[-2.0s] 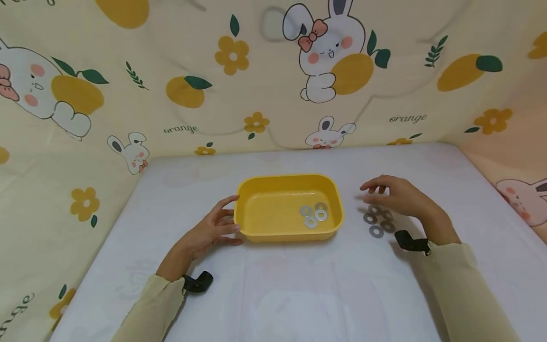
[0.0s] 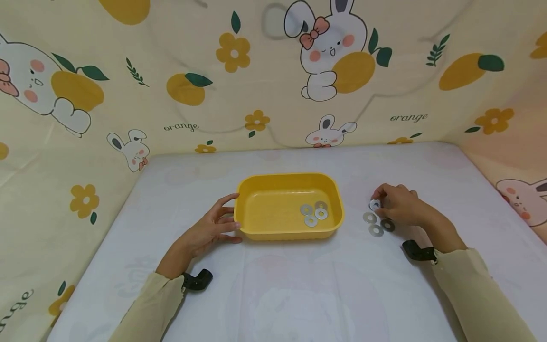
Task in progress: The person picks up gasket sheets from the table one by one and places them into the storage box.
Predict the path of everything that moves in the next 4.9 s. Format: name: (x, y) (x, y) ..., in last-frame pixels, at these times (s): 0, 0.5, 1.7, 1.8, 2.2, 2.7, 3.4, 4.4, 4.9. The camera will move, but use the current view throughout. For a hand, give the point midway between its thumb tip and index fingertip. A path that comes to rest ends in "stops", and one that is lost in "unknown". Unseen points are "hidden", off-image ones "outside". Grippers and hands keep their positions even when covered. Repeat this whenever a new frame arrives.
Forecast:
metal washer: (374, 204) (375, 203) (374, 203) (375, 203) (374, 203) (373, 200) (374, 196) (369, 181) (349, 174)
right hand: (379, 206) (375, 203) (376, 206) (376, 206) (376, 207) (375, 202) (376, 198) (369, 186) (351, 177)

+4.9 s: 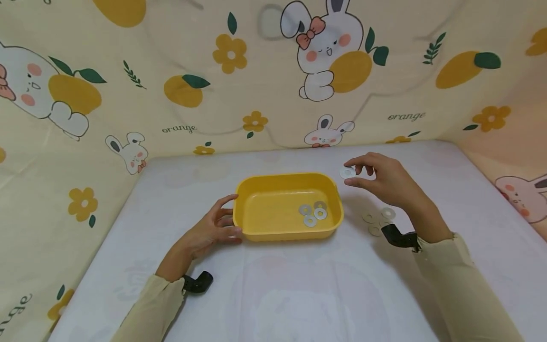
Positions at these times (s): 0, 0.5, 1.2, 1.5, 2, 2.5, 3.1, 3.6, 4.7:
metal washer: (347, 173) (324, 178) (307, 199) stops
right hand: (349, 177) (327, 180) (315, 187) (319, 186) (326, 185) (340, 183) (365, 190) (383, 208) (392, 212)

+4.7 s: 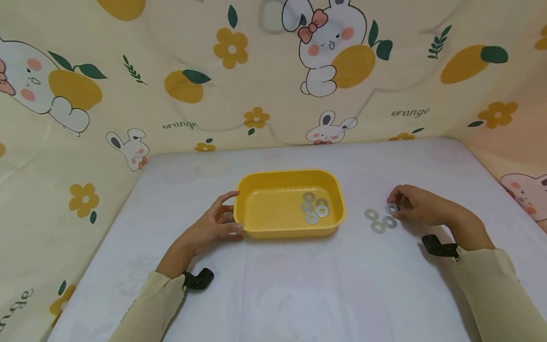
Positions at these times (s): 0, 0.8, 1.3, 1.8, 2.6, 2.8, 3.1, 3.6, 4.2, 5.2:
metal washer: (391, 208) (386, 201) (385, 203) (385, 199) (384, 194) (384, 194) (382, 191) (375, 187) (345, 180) (300, 189)
right hand: (395, 209) (388, 204) (388, 205) (386, 201) (386, 196) (385, 196) (385, 194) (378, 190) (347, 182) (303, 194)

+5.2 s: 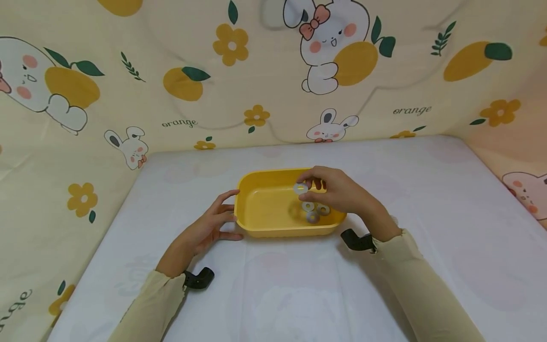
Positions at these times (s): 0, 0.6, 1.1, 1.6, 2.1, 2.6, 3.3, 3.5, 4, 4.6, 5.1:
metal washer: (301, 188) (297, 193) (292, 218) stops
right hand: (304, 193) (301, 195) (308, 191) (311, 194) (333, 185) (372, 204) (373, 210) stops

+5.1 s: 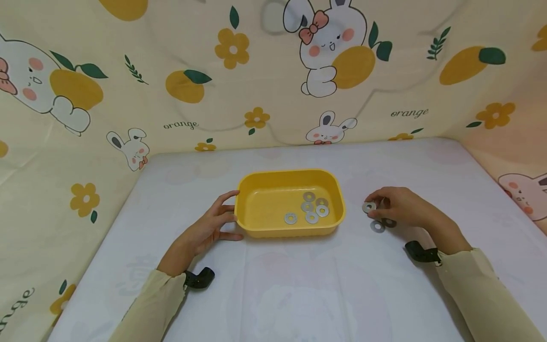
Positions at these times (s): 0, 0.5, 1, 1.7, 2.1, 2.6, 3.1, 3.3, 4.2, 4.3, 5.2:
metal washer: (369, 207) (369, 207) (368, 201) (359, 184) (331, 177) (310, 176) (299, 173) (294, 174) (292, 197) stops
right hand: (372, 210) (371, 209) (372, 204) (362, 188) (335, 181) (316, 181) (304, 176) (298, 176) (307, 177) (312, 177) (371, 207)

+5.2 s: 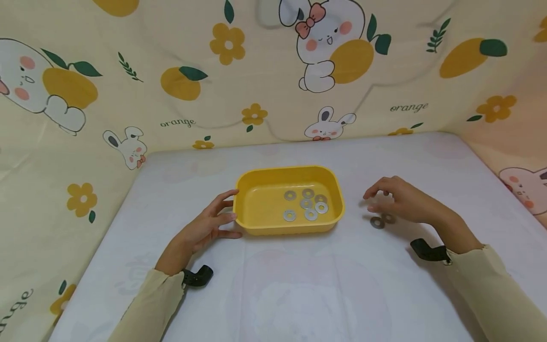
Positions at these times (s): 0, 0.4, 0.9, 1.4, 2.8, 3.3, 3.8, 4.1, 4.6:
metal washer: (377, 222) (376, 221) (374, 217) (374, 216) (372, 211) (372, 211) (370, 206) (370, 204) (363, 196)
right hand: (370, 204) (380, 222) (379, 220) (378, 219) (372, 214) (374, 214) (372, 210) (372, 208) (365, 199)

